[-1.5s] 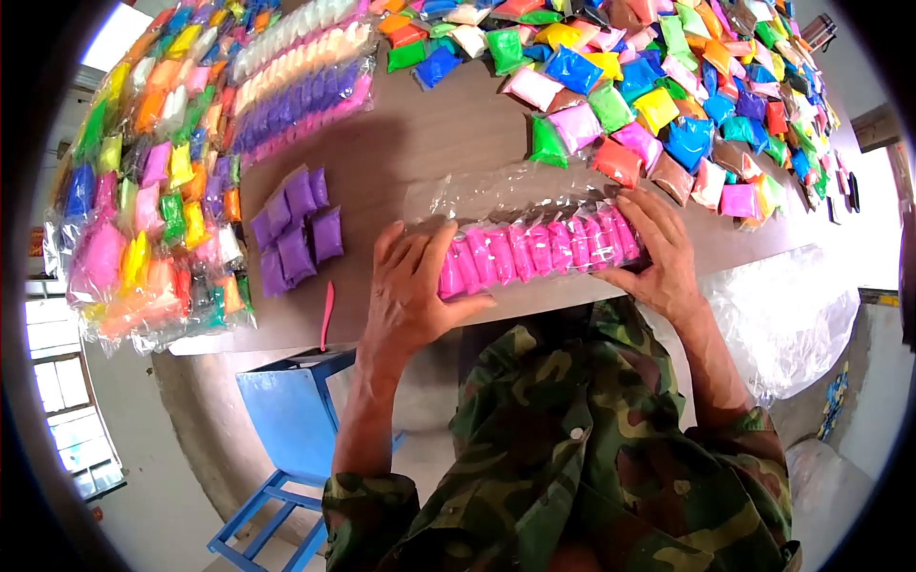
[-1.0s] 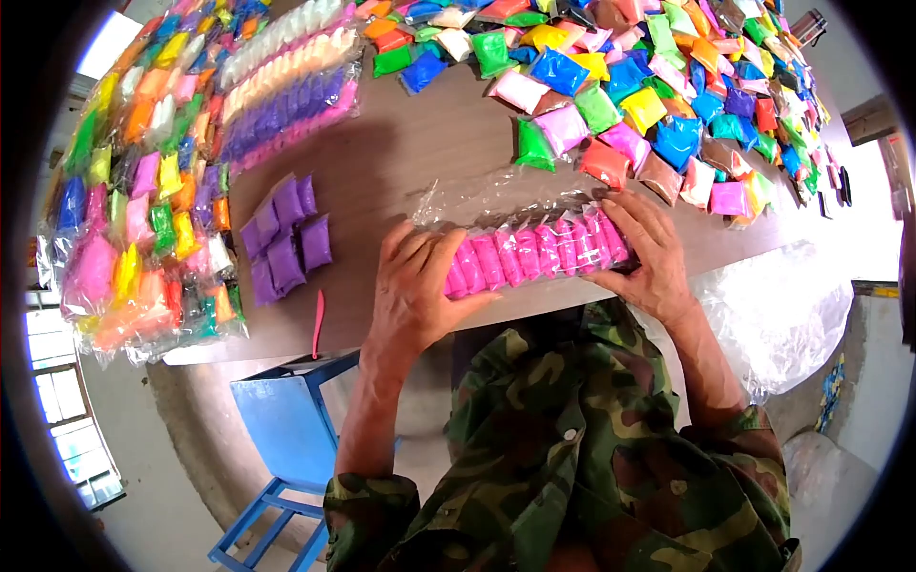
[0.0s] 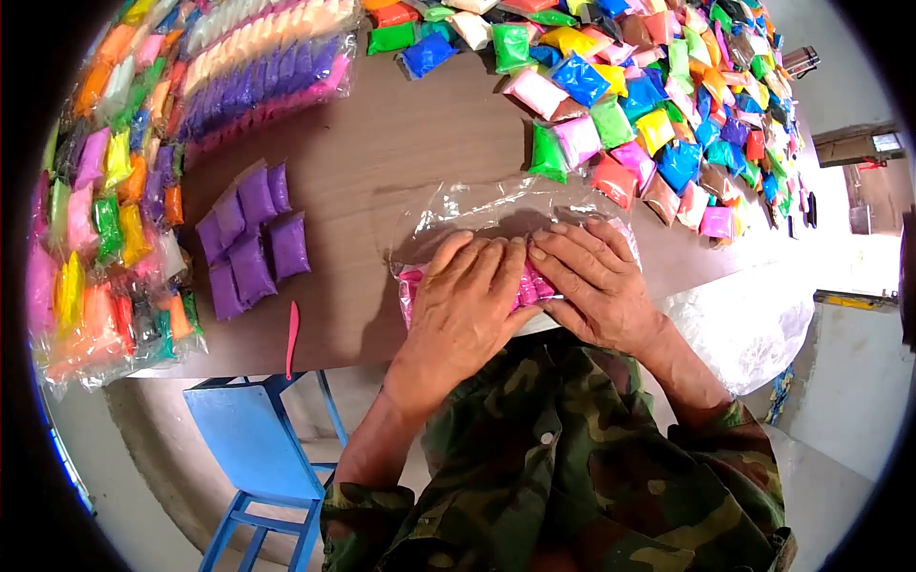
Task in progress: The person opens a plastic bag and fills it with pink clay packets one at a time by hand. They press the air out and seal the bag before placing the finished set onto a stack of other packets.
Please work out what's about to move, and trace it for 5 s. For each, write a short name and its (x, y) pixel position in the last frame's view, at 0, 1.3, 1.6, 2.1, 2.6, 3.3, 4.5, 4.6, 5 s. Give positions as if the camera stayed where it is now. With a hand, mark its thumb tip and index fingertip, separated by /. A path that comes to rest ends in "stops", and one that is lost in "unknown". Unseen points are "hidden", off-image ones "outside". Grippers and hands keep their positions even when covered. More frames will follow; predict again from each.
left hand: (530, 304)/(515, 242) (490, 290)/(488, 264) (479, 274)/(478, 262) (476, 261)/(472, 254) (471, 256)/(471, 240) (475, 253)/(470, 242) (475, 256)/(473, 242) stops
right hand: (551, 298)/(535, 253) (546, 298)/(551, 265) (549, 275)/(549, 260) (546, 257)/(548, 238) (542, 240)/(533, 218) (537, 241)/(534, 232) (546, 255)/(544, 245) (545, 255)/(543, 243) (573, 236)/(567, 223)

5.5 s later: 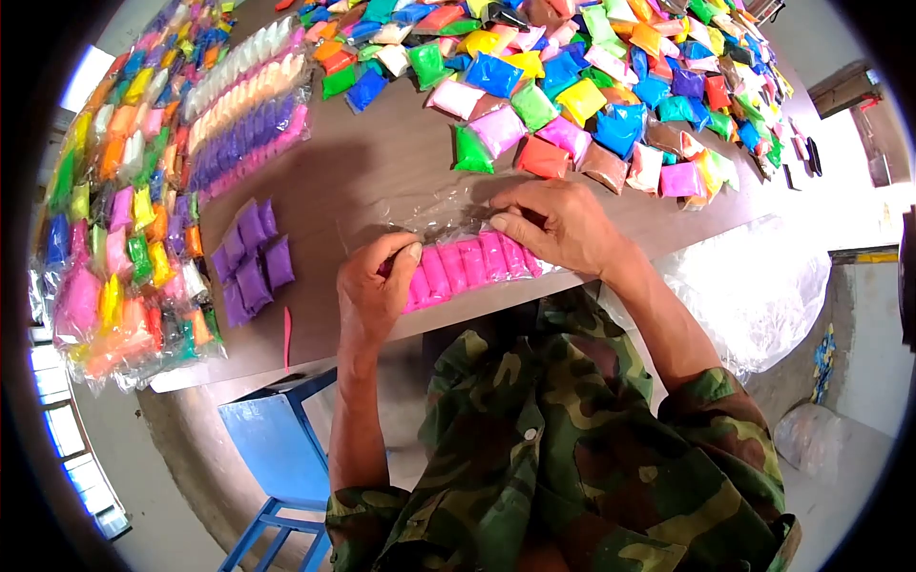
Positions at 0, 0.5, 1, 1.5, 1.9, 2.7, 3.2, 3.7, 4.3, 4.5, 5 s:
left hand: (412, 251)/(411, 241) (412, 251)/(412, 241) (411, 248)/(411, 239) (413, 249)/(414, 240) (415, 250)/(413, 242) (374, 209)/(354, 182) (384, 240)/(378, 232) (396, 307)/(406, 285) (400, 317)/(412, 296) stops
right hand: (498, 217)/(502, 206) (498, 221)/(494, 208) (511, 255)/(509, 222) (518, 262)/(525, 219) (465, 306)/(455, 262) (463, 299)/(458, 260) (464, 297)/(459, 258) (464, 296)/(460, 259) (485, 297)/(481, 250) (509, 275)/(501, 230) (518, 282)/(523, 233)

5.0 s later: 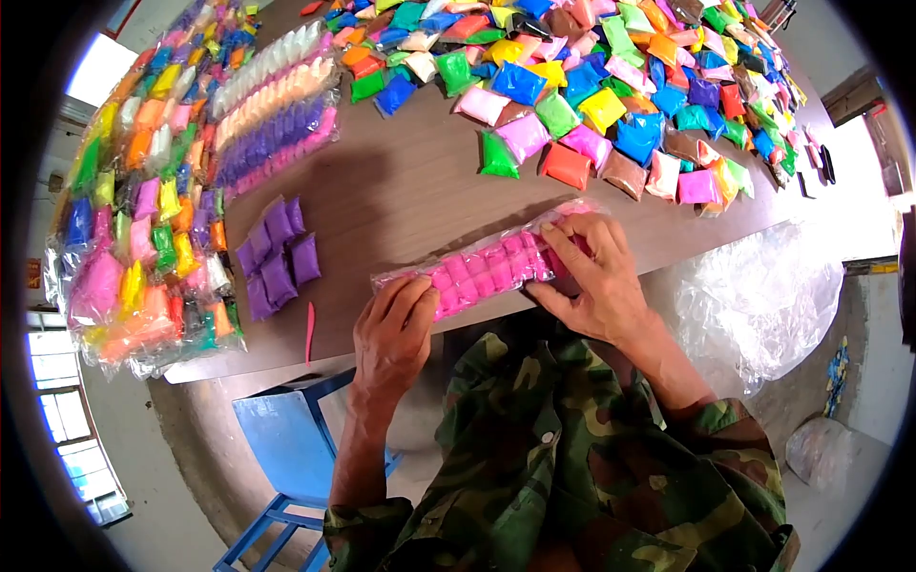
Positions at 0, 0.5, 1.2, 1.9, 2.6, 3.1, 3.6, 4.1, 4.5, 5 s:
left hand: (425, 310)/(433, 291) (426, 305)/(432, 290) (420, 303)/(426, 290) (399, 317)/(410, 295) (425, 321)/(392, 299) (423, 323)/(390, 297) (427, 324)/(396, 298) (422, 326)/(391, 300) (557, 288)/(533, 228) (516, 307)/(508, 262)
right hand: (541, 282)/(547, 234) (563, 284)/(572, 231) (566, 280)/(577, 234) (570, 269)/(580, 238) (567, 268)/(581, 236) (568, 269)/(580, 230) (569, 269)/(579, 231) (574, 268)/(579, 224) (576, 265)/(577, 229) (571, 261)/(573, 234)

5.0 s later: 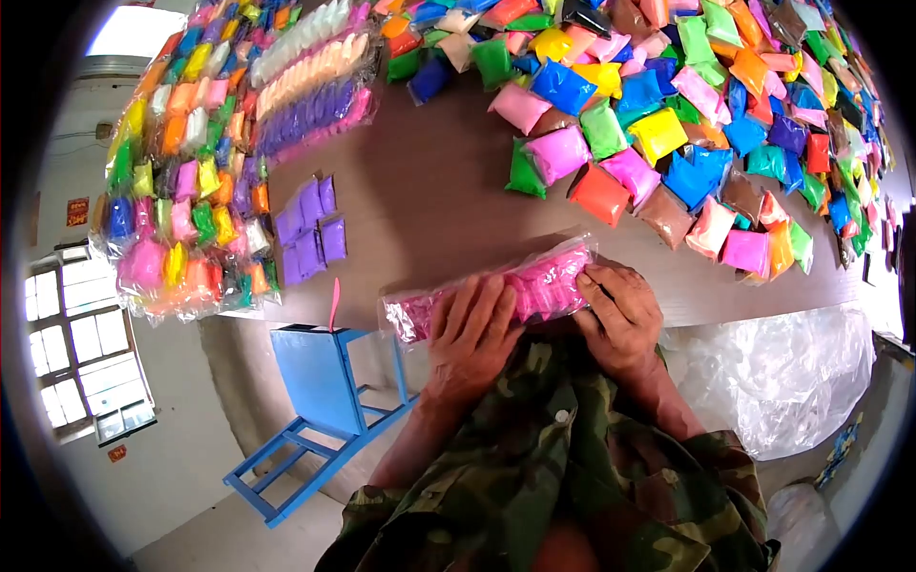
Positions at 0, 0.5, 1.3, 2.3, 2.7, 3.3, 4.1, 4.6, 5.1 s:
clear bag of pink clay packets: (491, 293) (483, 299) (483, 279) (482, 280) (480, 282) (477, 284) (485, 278) (481, 281) (471, 303)
left hand: (516, 330)/(512, 291) (441, 341)/(422, 318) (408, 312)/(392, 293) (448, 324)/(418, 291) (514, 323)/(492, 281) (465, 323)/(444, 289) (456, 317)/(442, 287) (426, 316)/(406, 286) (407, 318)/(390, 298)
right hand: (579, 302)/(584, 280) (578, 306)/(580, 282) (585, 301)/(594, 286) (579, 299)/(590, 290) (581, 298)/(590, 289) (559, 319)/(583, 287) (562, 323)/(559, 292) (578, 305)/(573, 273) (570, 295)/(582, 276)

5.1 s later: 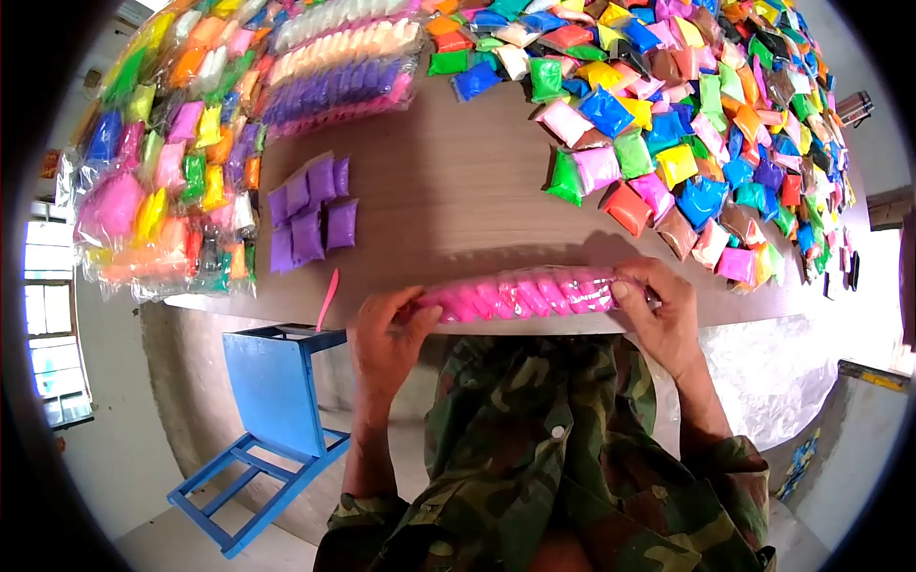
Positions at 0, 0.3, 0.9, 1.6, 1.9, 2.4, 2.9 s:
clear bag of pink clay packets: (515, 296) (516, 271) (511, 261) (353, 57) (342, 30) stops
left hand: (435, 312)/(415, 290) (422, 245)/(414, 247) (424, 267)/(402, 234) (277, 73)/(266, 73) (272, 43)/(262, 43) (271, 48)/(266, 50) (306, 49)/(286, 34)
right hand: (614, 290)/(623, 273) (607, 247)/(615, 238) (602, 265)/(612, 225) (426, 20)/(447, 19) (396, 4)/(413, 8) (385, 9)/(405, 13) (389, 10)/(408, 15)

